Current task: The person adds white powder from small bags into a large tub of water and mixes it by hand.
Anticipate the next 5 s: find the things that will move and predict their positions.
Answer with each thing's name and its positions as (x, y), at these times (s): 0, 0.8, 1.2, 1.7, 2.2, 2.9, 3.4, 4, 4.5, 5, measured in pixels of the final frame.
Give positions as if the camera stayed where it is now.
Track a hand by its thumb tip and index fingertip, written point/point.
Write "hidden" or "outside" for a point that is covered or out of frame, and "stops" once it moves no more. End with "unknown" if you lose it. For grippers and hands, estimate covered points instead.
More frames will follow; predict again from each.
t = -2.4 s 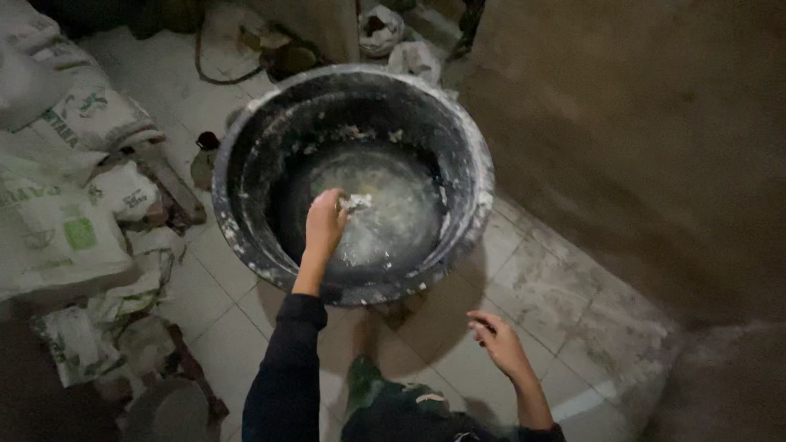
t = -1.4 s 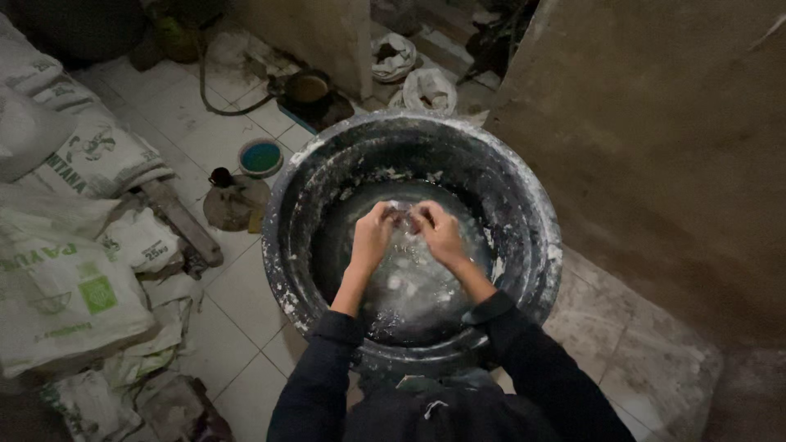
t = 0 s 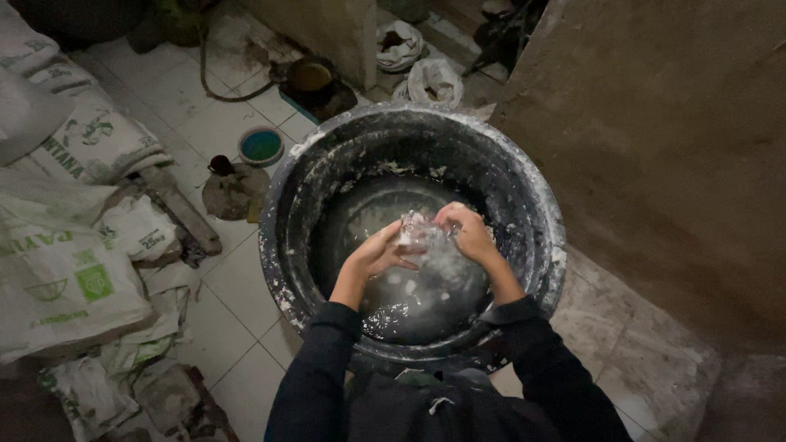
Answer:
small clear plastic bag: (418, 230) (435, 249) (426, 237) (424, 238) (426, 237) (419, 250) (418, 251) (421, 271) (427, 279) (423, 277)
left hand: (400, 222)/(419, 223) (423, 243)/(425, 256) (411, 223)/(405, 238) (401, 227)/(408, 234) (405, 240)/(411, 232) (402, 244)/(395, 219) (397, 241)/(397, 249) (420, 294)/(408, 241) (424, 282)/(417, 275) (411, 309)/(420, 261)
right hand: (450, 228)/(442, 225) (448, 228)/(440, 227) (453, 232)/(443, 225) (440, 223)/(448, 207) (427, 251)/(433, 214) (437, 261)/(443, 232) (437, 258)/(445, 239) (447, 264)/(451, 254) (438, 280)/(433, 267) (428, 280)/(433, 275)

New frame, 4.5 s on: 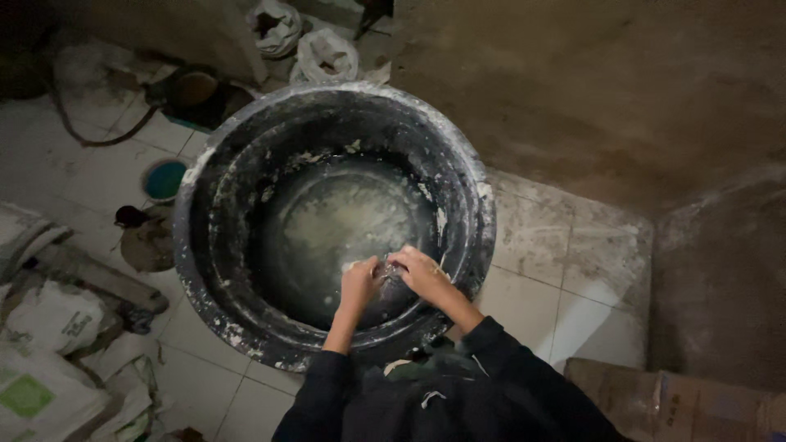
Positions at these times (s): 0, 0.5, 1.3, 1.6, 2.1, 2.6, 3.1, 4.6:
small clear plastic bag: (387, 270) (384, 268) (409, 280) (495, 332) outside outside hidden (742, 400)
left hand: (386, 272)/(378, 266) (383, 300)/(377, 250) (373, 283)/(365, 237) (401, 301)/(394, 260) (470, 282)/(454, 272) (590, 353)/(576, 342) (612, 355)/(615, 344) (730, 426)/(740, 343)
right hand: (397, 270)/(388, 258) (388, 272)/(391, 265) (436, 303)/(438, 292) (505, 345)/(495, 351) outside outside outside outside/(759, 437)

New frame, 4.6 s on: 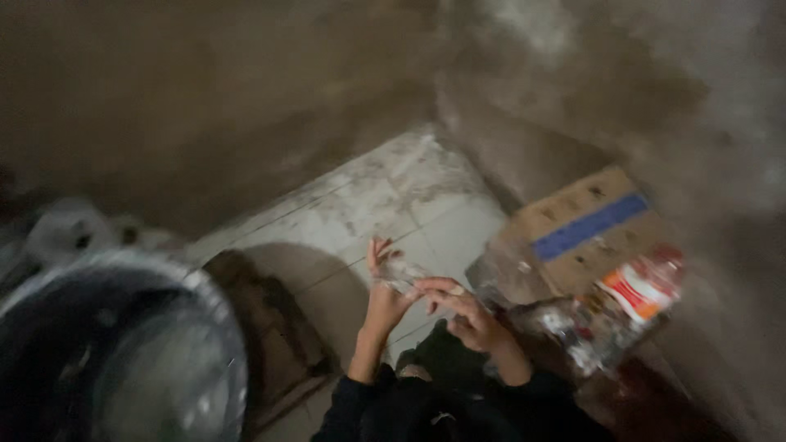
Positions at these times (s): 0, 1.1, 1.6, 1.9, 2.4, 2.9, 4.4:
small clear plastic bag: (400, 275) (185, 417) (159, 426) (161, 399) (115, 378) (121, 416) (171, 405)
left hand: (430, 285)/(374, 237) (185, 426)/(175, 408) (135, 423)/(132, 422) (116, 419)/(115, 418) (121, 439)/(79, 435) (149, 397)/(111, 399) (195, 406)/(155, 416)
right hand: (451, 322)/(423, 289) (198, 413)/(180, 427) (187, 411)/(170, 426) (170, 362)/(161, 374) (131, 345)/(121, 322) (130, 437)/(82, 426) (155, 392)/(160, 381)

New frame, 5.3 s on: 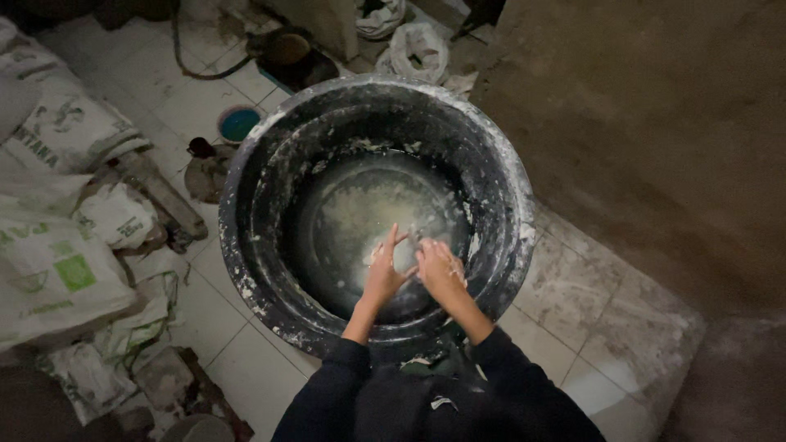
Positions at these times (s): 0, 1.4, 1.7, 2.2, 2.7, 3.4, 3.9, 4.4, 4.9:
small clear plastic bag: (414, 243) outside outside outside outside outside outside outside outside
left hand: (411, 269)/(394, 229) (430, 326)/(437, 321) (471, 383)/(476, 372) (552, 429)/(545, 416) outside outside outside outside outside
right hand: (412, 255)/(416, 250) outside outside outside outside outside outside outside outside

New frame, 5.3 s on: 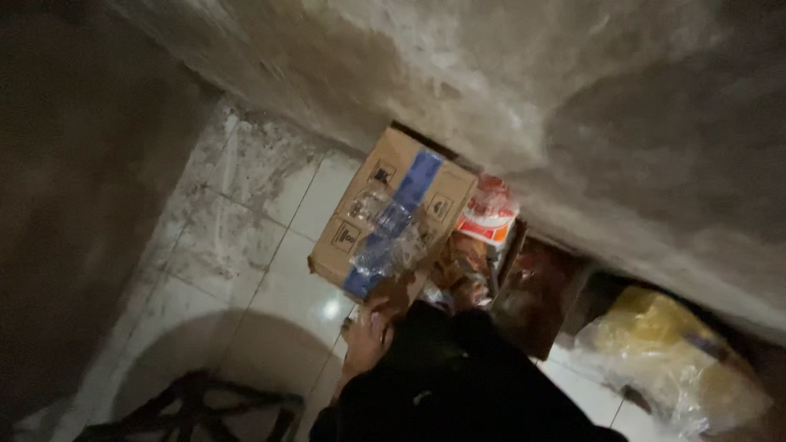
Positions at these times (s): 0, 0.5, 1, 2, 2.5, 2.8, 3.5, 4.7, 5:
white printed salt packet: hidden hidden (444, 290) (418, 288) (371, 405) outside outside outside outside
knife with dark handle: hidden hidden hidden hidden (434, 328) (318, 425) outside outside outside
left hand: (388, 324)/(394, 307) (442, 310)/(439, 282) (440, 267)/(443, 265) (413, 286)/(412, 283) (359, 386)/(357, 384) outside outside outside outside
right hand: (445, 285)/(448, 265) (467, 303)/(466, 276) (494, 244)/(506, 229) (526, 293)/(520, 285) (414, 377)/(401, 349) outside outside outside outside

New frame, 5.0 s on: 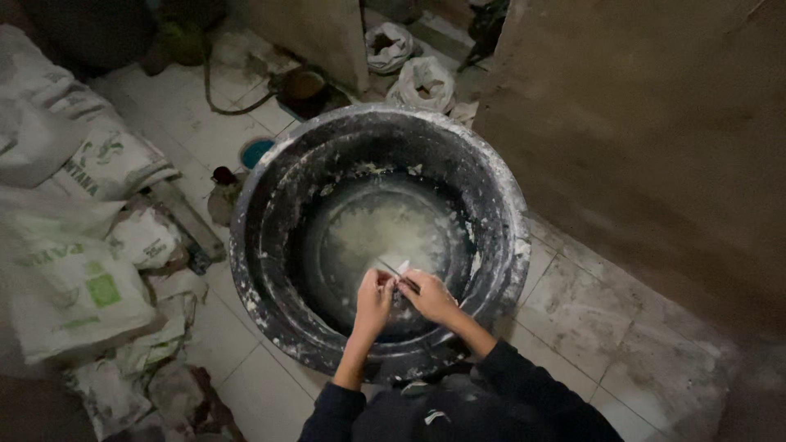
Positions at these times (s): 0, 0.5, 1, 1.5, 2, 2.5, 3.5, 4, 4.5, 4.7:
white printed salt packet: (398, 282) (396, 277) (407, 284) (410, 284) (409, 291) (413, 295) (430, 298) (427, 311) stops
knife with dark handle: (399, 276) (398, 281) (432, 270) (432, 268) (427, 264) (435, 269) (454, 256) (420, 270) (429, 265) (437, 263)
left hand: (391, 281)/(389, 279) (382, 255)/(382, 262) (382, 256)/(390, 262) (411, 290)/(412, 285) (404, 290)/(409, 293) (402, 289)/(409, 286) (413, 279)/(421, 286) (413, 281)/(417, 281) (415, 285)/(413, 283) (407, 282)/(407, 280)
right hand: (400, 286)/(403, 280) (400, 288)/(400, 280) (418, 291)/(418, 293) (417, 290)/(417, 295) (416, 293)/(417, 296) (420, 285)/(421, 297) (433, 275)/(431, 286) (422, 283)/(427, 284) (424, 288)/(427, 296) (427, 284)/(435, 296)

